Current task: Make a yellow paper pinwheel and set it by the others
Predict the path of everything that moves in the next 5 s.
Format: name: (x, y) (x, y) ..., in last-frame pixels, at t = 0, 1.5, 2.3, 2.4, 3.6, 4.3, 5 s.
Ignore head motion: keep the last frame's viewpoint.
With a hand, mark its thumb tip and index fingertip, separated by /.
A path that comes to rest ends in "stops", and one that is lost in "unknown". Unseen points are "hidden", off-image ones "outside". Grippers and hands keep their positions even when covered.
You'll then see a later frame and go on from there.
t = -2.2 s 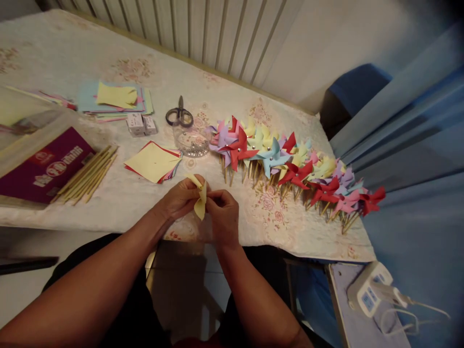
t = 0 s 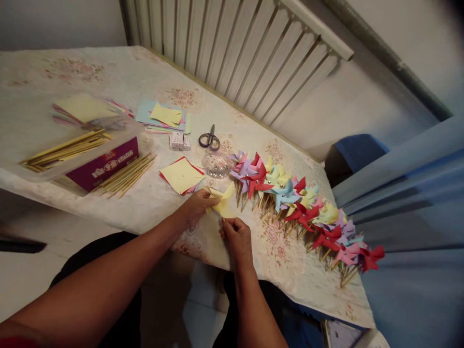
yellow paper pinwheel on a stick: (223, 201) (225, 198) (227, 195) (227, 195) (228, 194) (229, 218) (220, 234)
left hand: (224, 201)/(221, 197) (225, 195)/(221, 195) (220, 192)/(215, 196) (221, 192)/(216, 196) (220, 191)/(220, 196) (200, 223)/(197, 219) (193, 249)/(200, 241)
right hand: (223, 221)/(222, 225) (226, 223)/(223, 226) (228, 221)/(225, 225) (228, 221)/(225, 225) (229, 222)/(226, 224) (243, 245)/(237, 245) (240, 263)/(233, 260)

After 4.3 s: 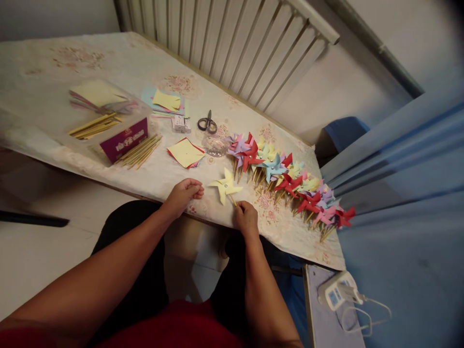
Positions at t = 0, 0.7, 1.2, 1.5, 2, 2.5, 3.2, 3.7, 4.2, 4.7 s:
yellow paper pinwheel on a stick: (226, 188) (219, 198) (220, 197) (220, 195) stops
left hand: (203, 186)/(200, 186) (198, 208)/(203, 203) (209, 203)/(213, 198) (211, 201)/(213, 198) (215, 198)/(212, 198) stops
right hand: (238, 207)/(234, 208) (236, 219)/(231, 218) (226, 211)/(226, 211) (219, 206)/(220, 208) (222, 203)/(221, 207) (223, 202)/(221, 207) (223, 202)/(221, 208) (224, 203)/(221, 209) (224, 203)/(221, 208) (225, 206)/(219, 205)

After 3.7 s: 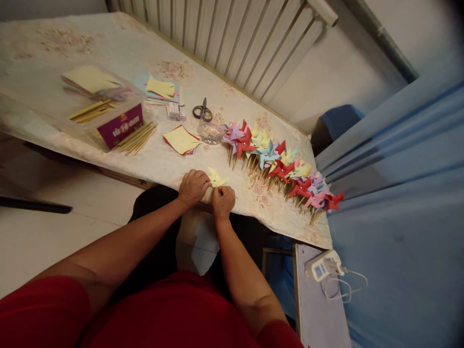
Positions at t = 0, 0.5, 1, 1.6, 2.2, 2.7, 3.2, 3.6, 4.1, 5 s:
left hand: (210, 182)/(209, 183) (210, 182)/(208, 184) (209, 184)/(208, 183) (209, 184)/(207, 183) (210, 184)/(207, 183) (210, 183)/(207, 182) (211, 184)/(214, 181) (211, 185)/(215, 182) (211, 183)/(214, 182) (204, 179)/(206, 173)
right hand: (219, 188)/(215, 194) (219, 188)/(215, 193) (220, 191)/(214, 190) (224, 194)/(217, 188) (221, 193)/(213, 188) (221, 192)/(212, 187) (221, 192)/(212, 187) (221, 192)/(212, 186) (221, 193)/(212, 185) (233, 191)/(229, 185)

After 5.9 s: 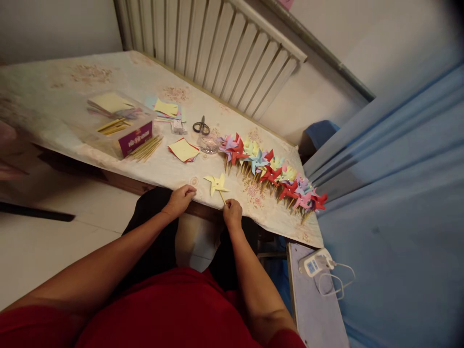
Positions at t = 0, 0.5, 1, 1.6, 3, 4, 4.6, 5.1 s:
yellow paper pinwheel on a stick: (217, 185) (214, 191) (209, 194) (207, 194) (209, 193) (230, 185) (241, 178) (233, 178)
left hand: (195, 193)/(195, 192) (202, 201)/(199, 202) (205, 209)/(202, 207) (207, 209)/(203, 208) (205, 203)/(200, 203) (197, 185)/(194, 188) (203, 177)/(196, 179) (202, 177)/(196, 180)
right hand: (228, 206)/(224, 203) (223, 216)/(219, 213) (219, 218)/(214, 217) (217, 218)/(213, 217) (217, 218)/(214, 217) (230, 210)/(228, 209) (242, 203)/(240, 201) (238, 203)/(235, 199)

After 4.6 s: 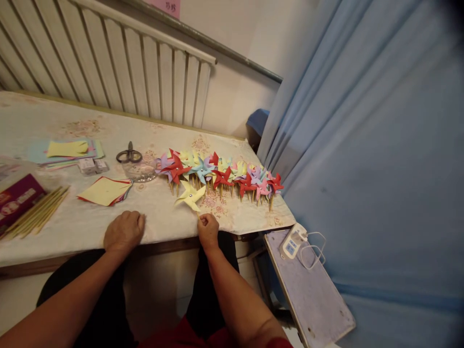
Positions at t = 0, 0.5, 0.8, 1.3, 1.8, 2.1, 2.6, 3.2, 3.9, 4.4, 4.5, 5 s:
yellow paper pinwheel on a stick: (191, 197) (183, 200) (182, 201) (179, 201) stops
right hand: (202, 222)/(199, 221) (198, 224)/(193, 222) (197, 225)/(193, 222) stops

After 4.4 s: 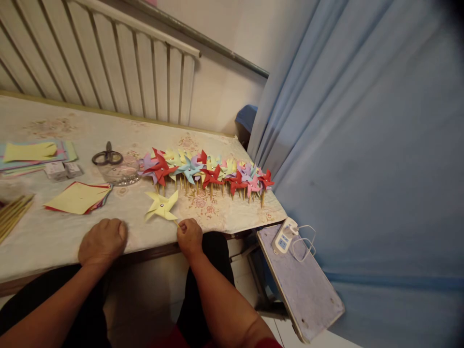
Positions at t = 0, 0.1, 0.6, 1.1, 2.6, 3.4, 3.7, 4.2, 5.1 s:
yellow paper pinwheel on a stick: (162, 206) (162, 206) (163, 206) (183, 199) (193, 205) (193, 206) (193, 207) (194, 208) (190, 208)
right hand: (182, 229)/(179, 228) (183, 229)/(179, 228) (183, 229)/(179, 228) (201, 224)/(197, 223) (212, 221)/(208, 220) (211, 221)/(208, 222) (211, 222)/(208, 222) (211, 222)/(208, 222) (201, 222)/(196, 224)

